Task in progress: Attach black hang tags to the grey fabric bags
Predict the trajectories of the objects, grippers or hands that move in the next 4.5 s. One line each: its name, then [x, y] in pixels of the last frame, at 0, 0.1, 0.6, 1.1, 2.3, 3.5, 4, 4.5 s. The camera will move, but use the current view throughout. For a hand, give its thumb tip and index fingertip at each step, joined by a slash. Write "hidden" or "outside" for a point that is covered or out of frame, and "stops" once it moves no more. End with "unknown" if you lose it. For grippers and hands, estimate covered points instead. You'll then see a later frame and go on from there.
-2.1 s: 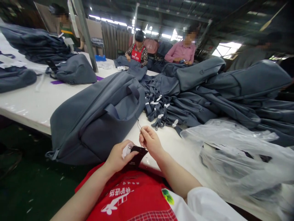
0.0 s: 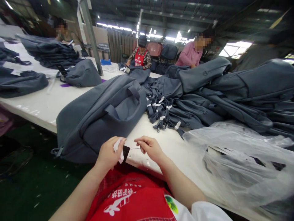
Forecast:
black hang tag with string: [125, 153] [125, 157] [114, 172] [78, 176] hidden [111, 119] [115, 120] [118, 122]
crumpled white cloth: [119, 149] [119, 152] [109, 164] [62, 171] [87, 127] [100, 126] hidden hidden
left hand: [125, 143]/[127, 142] [124, 144]/[126, 143] [119, 156]/[121, 157] [80, 149]/[86, 156] [106, 118]/[113, 109] [104, 106]/[105, 111] unknown
right hand: [137, 144]/[133, 142] [142, 135]/[137, 135] [133, 126]/[130, 125] [105, 129]/[106, 125] [113, 105]/[103, 104] [129, 99]/[127, 106] [110, 147]/[102, 138] [119, 125]/[119, 123]

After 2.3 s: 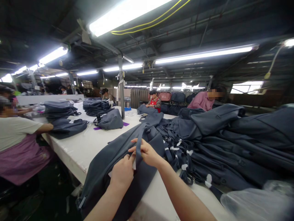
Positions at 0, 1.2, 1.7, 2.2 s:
black hang tag with string: hidden [133, 166] [136, 168] [138, 169]
crumpled white cloth: [112, 173] [122, 173] hidden hidden
left hand: [128, 165]/[134, 155] [128, 152]/[128, 156] unknown
right hand: [137, 153]/[130, 152] [149, 148]/[147, 153] [130, 202]/[124, 188] [139, 173]/[139, 171]

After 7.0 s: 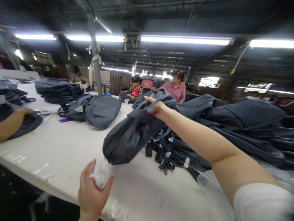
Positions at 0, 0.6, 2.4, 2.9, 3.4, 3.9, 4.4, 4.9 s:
crumpled white cloth: [102, 173] [105, 213] hidden hidden outside outside [163, 214] [158, 210]
grey fabric backpack: hidden [139, 181] [145, 179] stops
black hang tag with pale barcode card: hidden hidden hidden hidden [244, 201] [185, 208] [177, 211] [177, 206]
left hand: [112, 172]/[97, 162] [107, 194]/[108, 182] unknown

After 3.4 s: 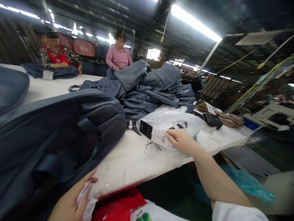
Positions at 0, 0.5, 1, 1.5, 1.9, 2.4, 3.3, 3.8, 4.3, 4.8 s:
crumpled white cloth: [86, 200] [96, 186] [94, 178] [93, 177] [94, 181] [95, 181] [86, 185] [73, 198] [88, 194] outside
black hang tag with pale barcode card: [153, 133] [113, 161] [108, 167] [112, 162] [111, 163] [106, 176] [103, 179] [104, 175] [105, 181] [83, 220]
left hand: [92, 185]/[96, 171] [103, 174]/[105, 158] [102, 170]/[103, 165] [95, 176]/[104, 161] [101, 167]/[103, 165] [100, 165]/[101, 166] [92, 165]/[91, 172] [83, 171]/[85, 152] [91, 176]/[84, 152] [82, 202]/[87, 175]
right hand: [166, 134]/[168, 141] [127, 159]/[123, 163] [112, 168]/[108, 153] [115, 158]/[114, 158] [115, 159]/[112, 160] [101, 184]/[103, 178] [108, 176]/[110, 178] [109, 174]/[111, 177] [108, 180]/[101, 181] [90, 167]/[87, 171]

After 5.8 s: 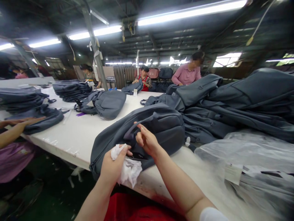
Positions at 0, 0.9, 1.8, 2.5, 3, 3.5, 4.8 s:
crumpled white cloth: [127, 166] [138, 166] [136, 178] [135, 173] [131, 157] [127, 155] [91, 141]
grey fabric backpack: [138, 138] [138, 137] [131, 147] [136, 139] [137, 140] stops
black hang tag with pale barcode card: [137, 156] hidden hidden hidden [140, 152] [139, 154] [149, 147]
left hand: [127, 146]/[129, 150] [135, 147]/[136, 138] [137, 154]/[142, 150] [136, 150]/[141, 141] [129, 139]/[135, 134] [129, 137]/[133, 139] [85, 139]/[81, 126]
right hand: [140, 129]/[134, 127] [137, 141]/[137, 141] [141, 146]/[133, 145] [144, 131]/[143, 136] [150, 143]/[145, 147] [146, 185]/[135, 166] [148, 147]/[142, 147]

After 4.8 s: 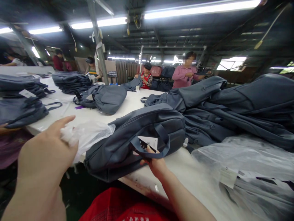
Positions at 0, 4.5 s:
crumpled white cloth: [87, 135] [159, 133]
grey fabric backpack: [202, 90] [171, 135]
left hand: [81, 133]/[78, 119] [170, 135]/[165, 137]

